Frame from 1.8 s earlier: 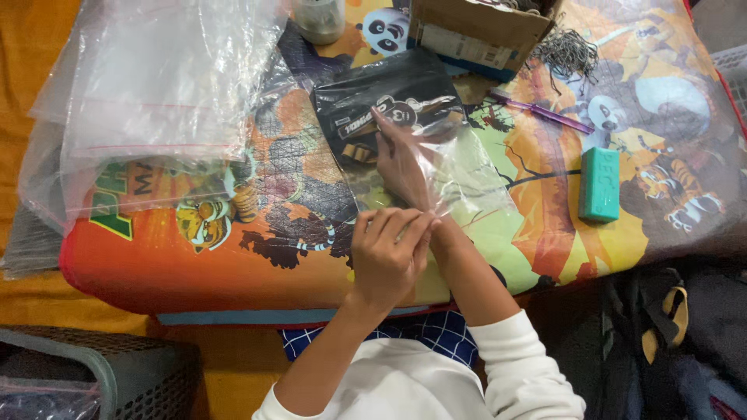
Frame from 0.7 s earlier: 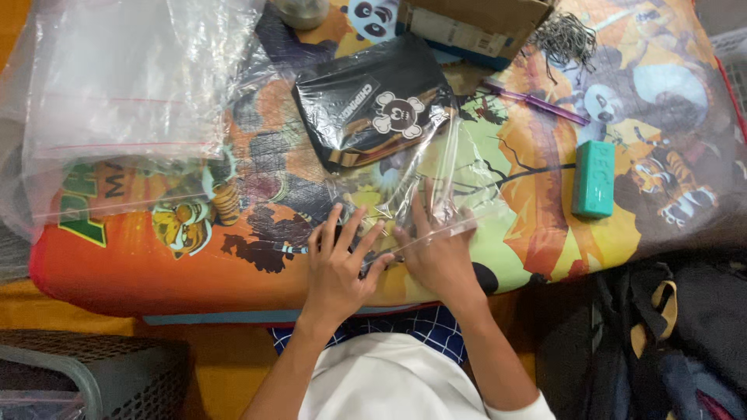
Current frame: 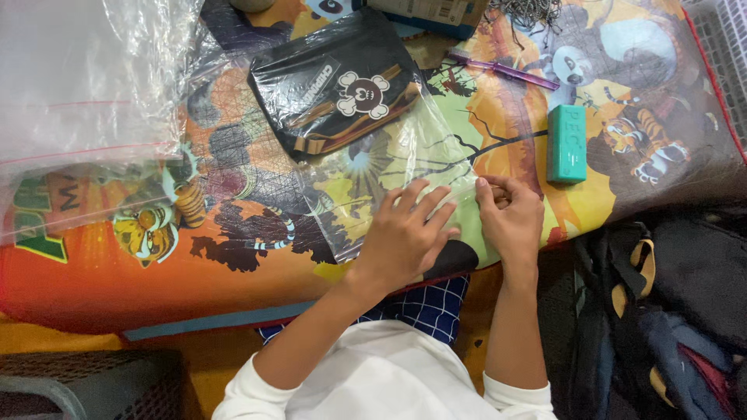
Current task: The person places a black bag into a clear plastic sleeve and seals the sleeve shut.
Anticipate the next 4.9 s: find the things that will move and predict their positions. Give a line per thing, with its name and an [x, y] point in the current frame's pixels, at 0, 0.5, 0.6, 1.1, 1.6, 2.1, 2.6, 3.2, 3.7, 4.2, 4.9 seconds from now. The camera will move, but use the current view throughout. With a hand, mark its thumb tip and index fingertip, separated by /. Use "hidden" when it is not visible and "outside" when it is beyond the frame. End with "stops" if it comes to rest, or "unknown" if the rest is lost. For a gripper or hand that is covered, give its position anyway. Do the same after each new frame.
left hand: [452, 229]/[454, 202] [470, 201]/[464, 184] [470, 199]/[466, 184] [469, 188]/[469, 187] [464, 187]/[467, 189] [460, 184]/[467, 188] [463, 183]/[472, 183] [456, 184]/[458, 187] [458, 184]/[462, 190] stops
right hand: [479, 185]/[481, 181] [477, 181]/[475, 185] [480, 181]/[477, 186] [479, 183]/[475, 189] [480, 183]/[476, 189] [491, 181]/[484, 190] [482, 185]/[485, 178] [492, 175]/[484, 180] [495, 176]/[485, 181] [484, 180]/[485, 181] [487, 183]/[480, 184]

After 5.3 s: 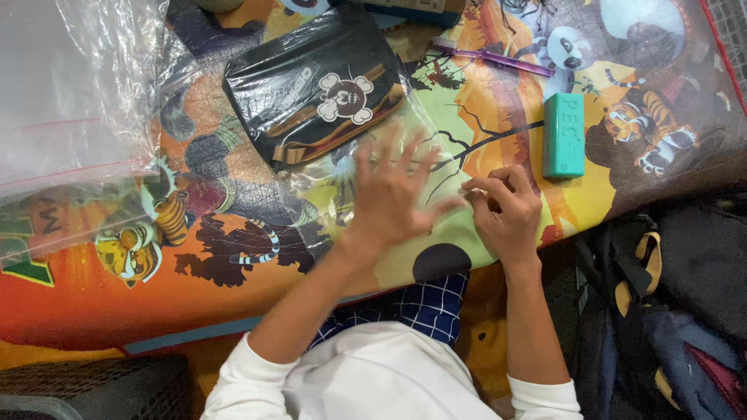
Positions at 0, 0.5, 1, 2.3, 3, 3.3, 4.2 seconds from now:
black bag with skull logo: [314, 86] [315, 87] [314, 86] [304, 101] stops
left hand: [466, 202]/[437, 148] [417, 179]/[397, 114] [410, 186]/[396, 131] [315, 262]/[314, 262] [313, 261]/[312, 261] [313, 263]/[312, 259] [368, 169]/[347, 110]
right hand: [470, 183]/[467, 186] [445, 204]/[447, 182] [421, 220]/[407, 217] [351, 261]/[344, 252] [330, 258]/[321, 260] [336, 256]/[330, 257] [354, 257]/[352, 255]

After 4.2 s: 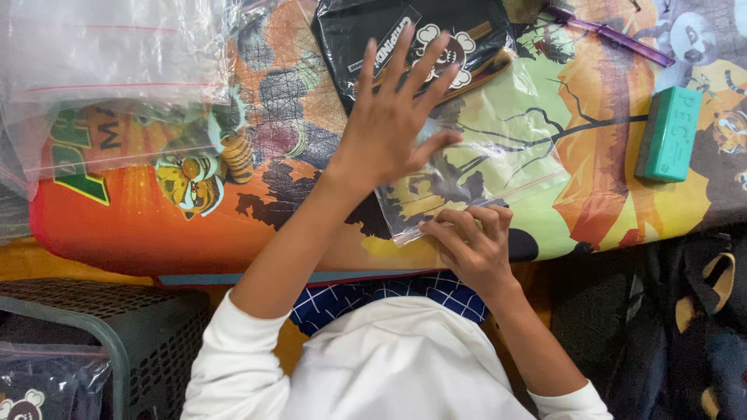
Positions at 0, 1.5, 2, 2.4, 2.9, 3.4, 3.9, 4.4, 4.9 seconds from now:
black bag with skull logo: [414, 42] [414, 52] [415, 55] [414, 58] [418, 60] [419, 60] [421, 61] [418, 63] [416, 70]
clear plastic zip sleeve: [432, 103] [434, 108] [434, 109] [431, 112] [431, 116] [431, 114] [432, 114] [425, 119] [429, 126]
left hand: [464, 136]/[457, 65] [399, 232]/[406, 233] [392, 225]/[399, 230] [391, 232]/[398, 238] [413, 244]/[408, 229] [404, 226]/[416, 230] [402, 228]/[417, 232] [380, 232]/[401, 240] [470, 164]/[462, 80]
right hand: [427, 228]/[425, 225] [442, 230]/[432, 227] [481, 214]/[479, 219] [511, 204]/[505, 218] [476, 219]/[480, 205] [507, 213]/[495, 222] [539, 204]/[522, 211] [556, 206]/[539, 204] [549, 192]/[536, 198]

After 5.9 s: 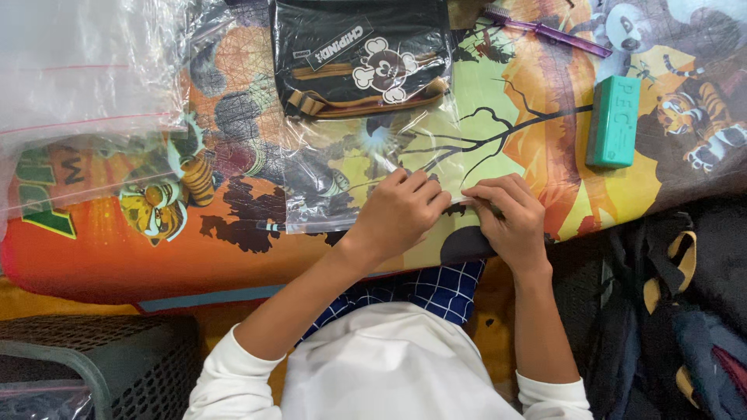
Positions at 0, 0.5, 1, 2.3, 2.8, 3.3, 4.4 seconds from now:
left hand: [427, 212]/[430, 204] [459, 193]/[455, 191] [450, 193]/[436, 200] [332, 216]/[319, 221] [294, 217]/[289, 226] [298, 226]/[283, 230] [285, 225]/[285, 226]
right hand: [464, 193]/[466, 192] [471, 187]/[472, 189] [469, 191]/[470, 193] [477, 187]/[478, 192] [472, 189]/[476, 194] [473, 191]/[476, 194] [299, 232]/[297, 232]

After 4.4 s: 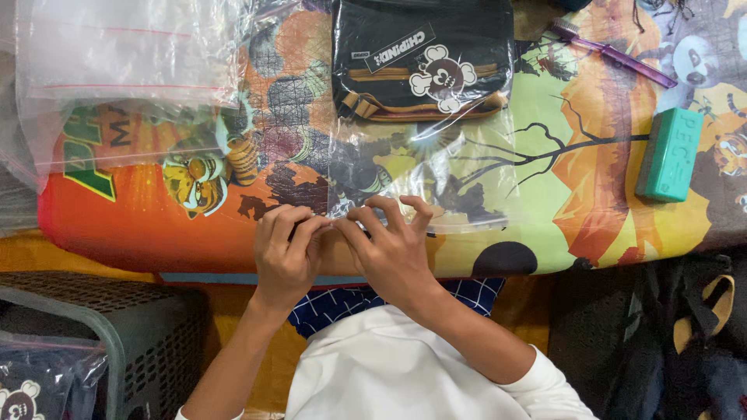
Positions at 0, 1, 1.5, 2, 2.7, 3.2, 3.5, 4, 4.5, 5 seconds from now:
left hand: [329, 216]/[328, 217] [324, 220]/[320, 219] [324, 216]/[322, 215] [343, 249]/[319, 225] [470, 235]/[479, 237] [482, 224]/[482, 222] [479, 222]/[484, 220] [469, 223]/[469, 222] [458, 225]/[455, 225] [436, 220]/[431, 219]
right hand: [342, 224]/[340, 225] [409, 219]/[404, 226] [496, 230]/[496, 238] [502, 244]/[524, 228] [490, 246]/[500, 230] [493, 222]/[493, 221] [493, 220]/[490, 221] [487, 221]/[487, 223] [489, 221]/[491, 224] [506, 219]/[511, 225]

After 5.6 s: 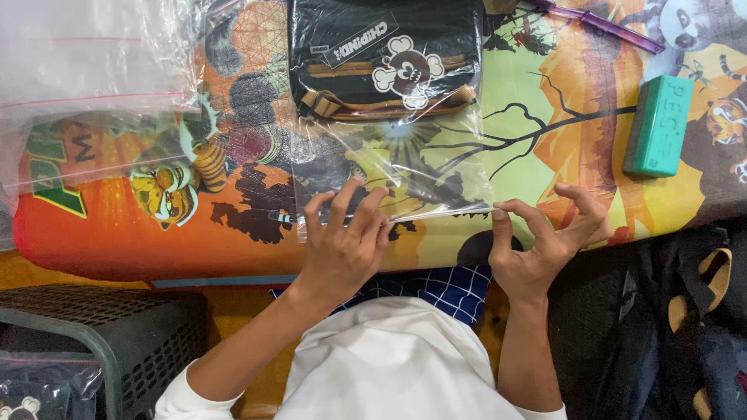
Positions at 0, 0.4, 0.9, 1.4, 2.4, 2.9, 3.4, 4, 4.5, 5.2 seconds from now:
left hand: [386, 220]/[377, 222] [366, 222]/[355, 226] [331, 224]/[321, 224] [308, 225]/[301, 227] [318, 231]/[315, 228] [316, 226]/[317, 227] [318, 228]/[316, 230] [324, 232]/[323, 232] [327, 238]/[324, 238] [323, 239]/[319, 240]
right hand: [498, 202]/[506, 207] [502, 202]/[509, 207] [508, 198]/[510, 201] [503, 197]/[503, 199] [345, 226]/[342, 229] [346, 219]/[342, 229] [374, 221]/[369, 230] [406, 222]/[395, 228] [447, 225]/[437, 235] [493, 219]/[498, 227]

